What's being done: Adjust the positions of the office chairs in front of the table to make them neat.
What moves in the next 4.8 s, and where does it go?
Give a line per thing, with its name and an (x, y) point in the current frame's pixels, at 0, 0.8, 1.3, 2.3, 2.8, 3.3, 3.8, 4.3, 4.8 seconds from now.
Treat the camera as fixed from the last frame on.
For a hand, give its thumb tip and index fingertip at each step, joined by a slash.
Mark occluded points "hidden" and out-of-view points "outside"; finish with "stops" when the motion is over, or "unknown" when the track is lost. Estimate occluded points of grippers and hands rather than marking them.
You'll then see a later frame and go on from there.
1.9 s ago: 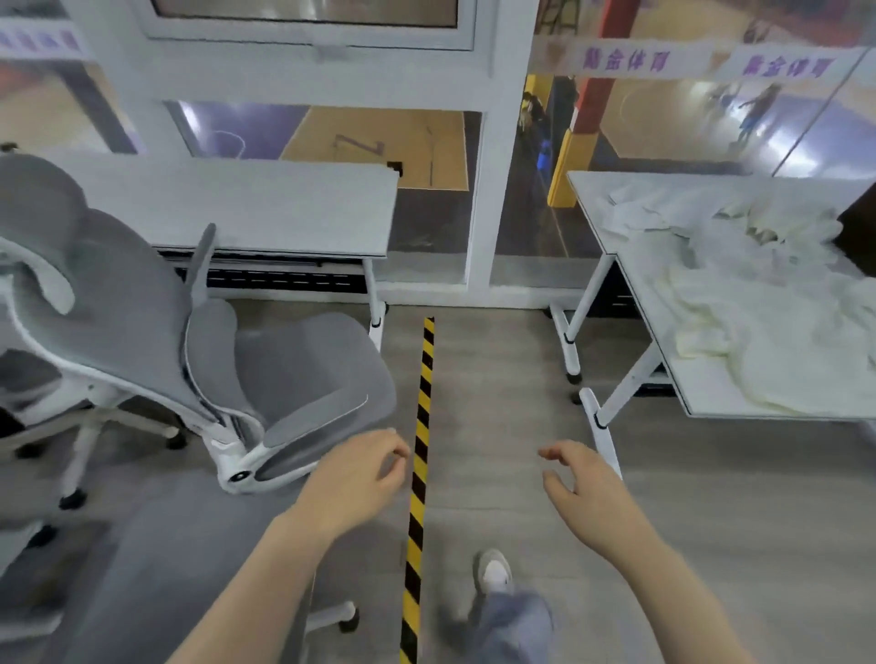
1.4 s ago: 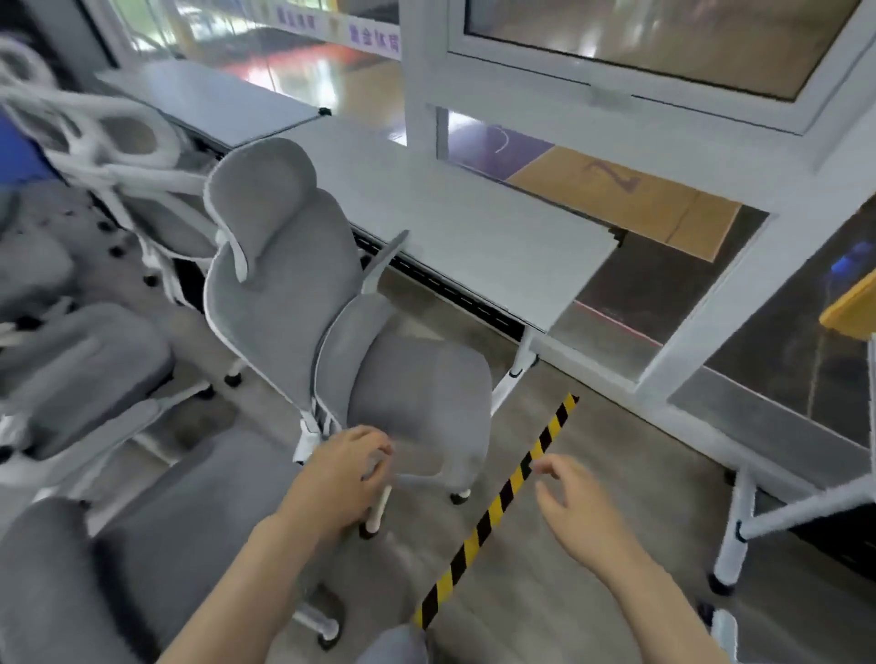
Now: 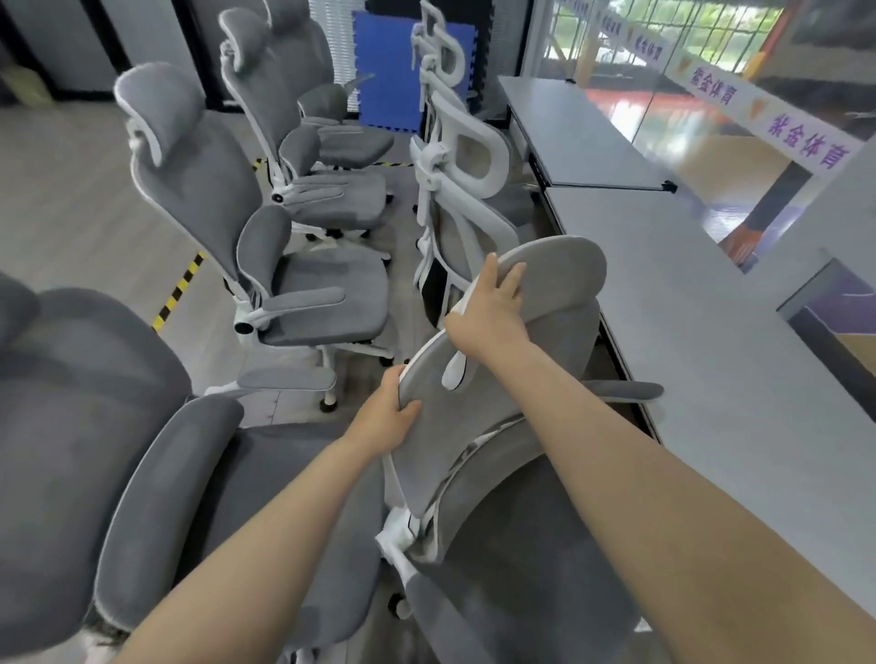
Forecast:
gray mesh office chair with white frame: (486, 438) (473, 518) (490, 561) (482, 553) (487, 561) (491, 581) (433, 642) stops
left hand: (417, 401)/(408, 366) (419, 538)/(393, 508) (458, 581)/(427, 531) (432, 543)/(412, 497) (442, 552)/(413, 508) (439, 568)/(409, 523) outside/(279, 652) outside outside
right hand: (460, 316)/(497, 256) (426, 426)/(460, 337) (469, 502)/(466, 389) (449, 459)/(447, 358) (458, 474)/(463, 380) (494, 549)/(487, 458) outside/(357, 613) outside outside

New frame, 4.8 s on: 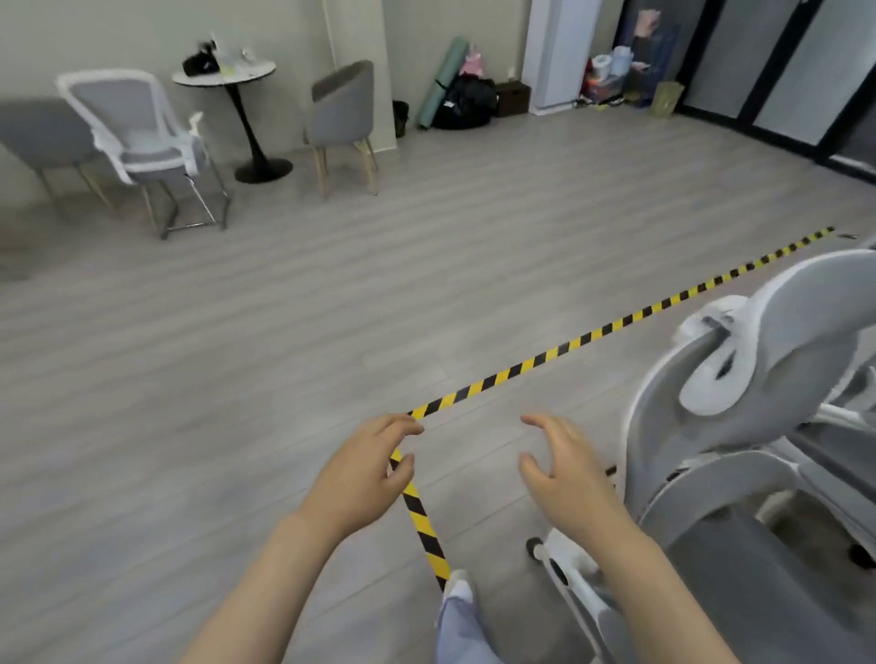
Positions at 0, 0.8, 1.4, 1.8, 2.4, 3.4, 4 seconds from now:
left hand: (411, 450)/(424, 426) (439, 221)/(446, 215) (623, 182)/(633, 182) (781, 170)/(798, 170) outside outside outside
right hand: (524, 448)/(519, 409) (497, 216)/(496, 205) (683, 204)/(690, 197) (842, 196)/(853, 189) outside outside outside

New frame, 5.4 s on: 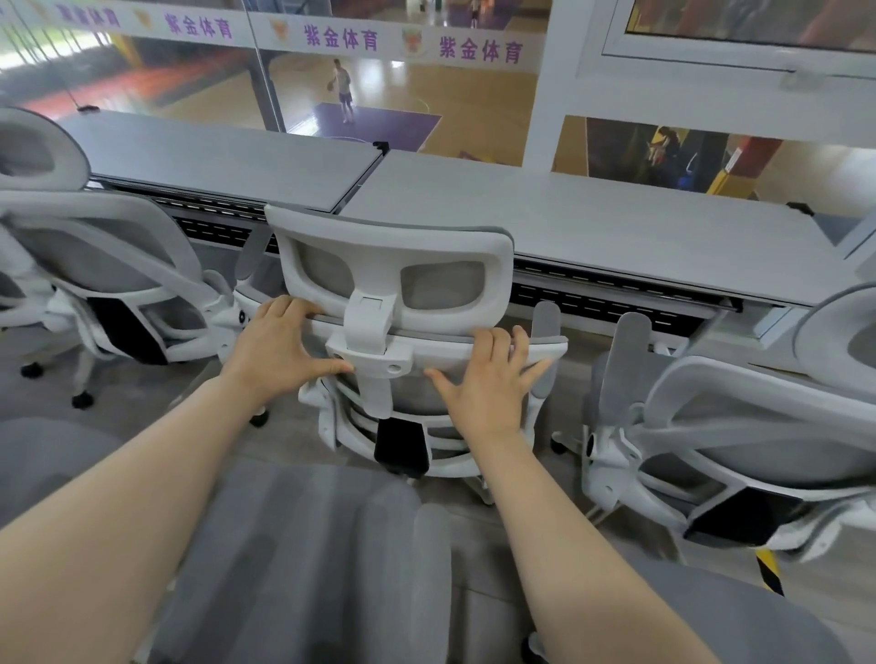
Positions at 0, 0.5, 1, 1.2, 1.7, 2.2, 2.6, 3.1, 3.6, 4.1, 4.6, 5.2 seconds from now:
gray mesh office chair with white frame: (404, 383) (383, 375) stops
left hand: (352, 366)/(318, 313) (323, 357)/(292, 303) (320, 354)/(291, 301) (301, 360)/(282, 298) (171, 512)/(188, 417) unknown
right hand: (428, 371)/(477, 342) (399, 365)/(448, 337) (405, 365)/(448, 335) (427, 362)/(450, 319) (317, 532)/(353, 443) unknown

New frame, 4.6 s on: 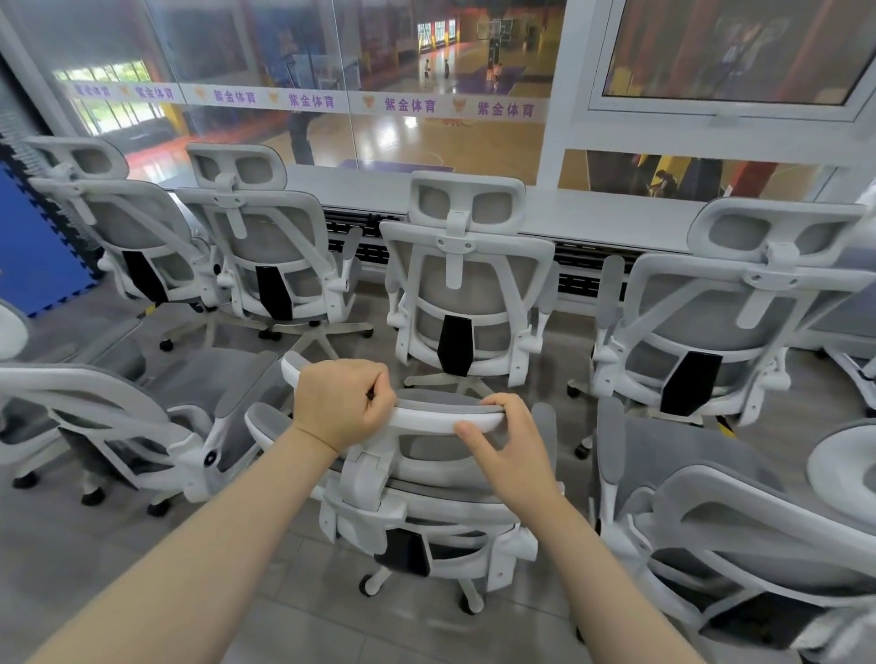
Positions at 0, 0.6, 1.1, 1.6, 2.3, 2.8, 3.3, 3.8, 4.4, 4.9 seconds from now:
gray mesh office chair with white frame: (411, 500) (409, 469) (427, 452) (433, 463) (415, 491) (422, 500) (416, 490) (410, 489) stops
gray mesh office chair with white frame: (753, 541) (753, 541) (753, 541) (753, 541) (753, 541) (753, 541) (753, 541) outside outside outside
left hand: (372, 377)/(366, 403) (376, 345)/(367, 371) (395, 333)/(385, 359) (397, 342)/(387, 366) (363, 361)/(354, 390) (363, 366)/(361, 391) (547, 467)/(558, 431) (532, 504)/(530, 467) (539, 499)/(536, 470) (535, 502)/(533, 474)
right hand: (459, 422)/(477, 408) (457, 389)/(472, 380) (470, 382)/(486, 373) (471, 383)/(484, 375) (447, 404)/(461, 394) (453, 416)/(474, 382) (644, 476)/(653, 435) (772, 513)/(793, 503) (776, 546)/(783, 537) (790, 562)/(795, 546)

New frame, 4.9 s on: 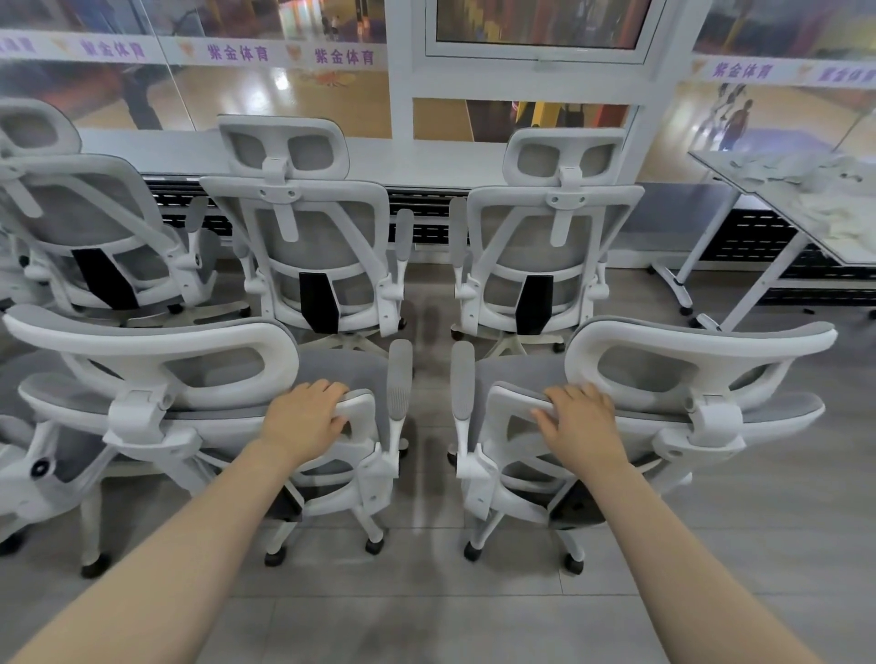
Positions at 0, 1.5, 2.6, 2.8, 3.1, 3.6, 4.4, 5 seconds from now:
gray mesh office chair with white frame: (219, 431) (375, 395) stops
left hand: (345, 411)/(346, 389) outside outside outside outside outside outside outside
right hand: (537, 406)/(546, 396) outside outside (22, 238)/(25, 234) (60, 193)/(65, 190) (64, 170)/(76, 155) (41, 176)/(72, 172) (46, 183)/(80, 178)

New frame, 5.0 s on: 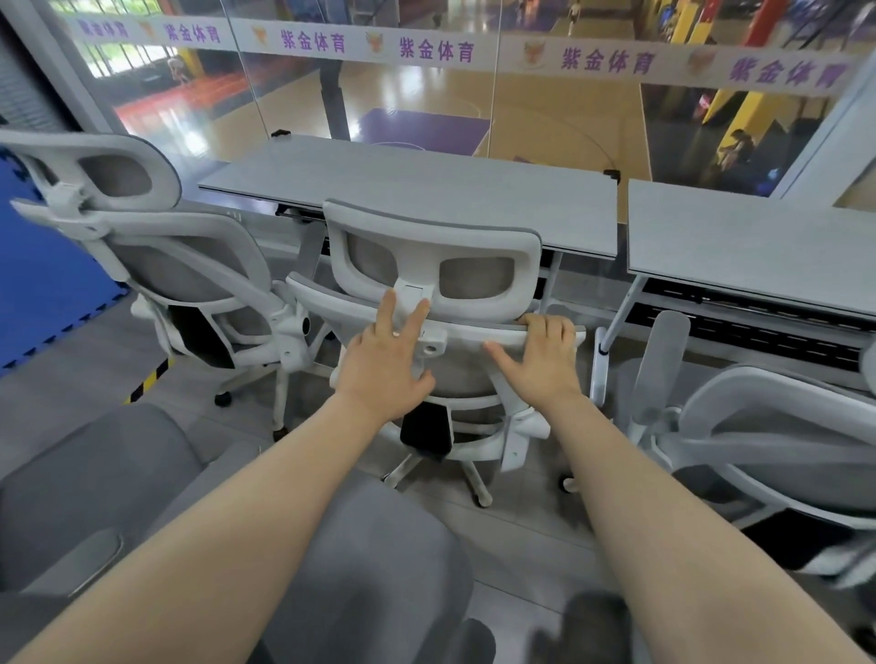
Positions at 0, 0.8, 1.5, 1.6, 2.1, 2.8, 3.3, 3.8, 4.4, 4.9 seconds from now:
gray mesh office chair with white frame: (438, 367) (425, 380) stops
gray mesh office chair with white frame: (363, 575) (363, 575) (363, 575) outside outside outside outside outside outside outside
left hand: (430, 370)/(423, 300) (314, 471)/(320, 427) outside unknown
right hand: (489, 342)/(522, 324) (460, 507)/(476, 439) outside outside outside outside outside outside outside unknown

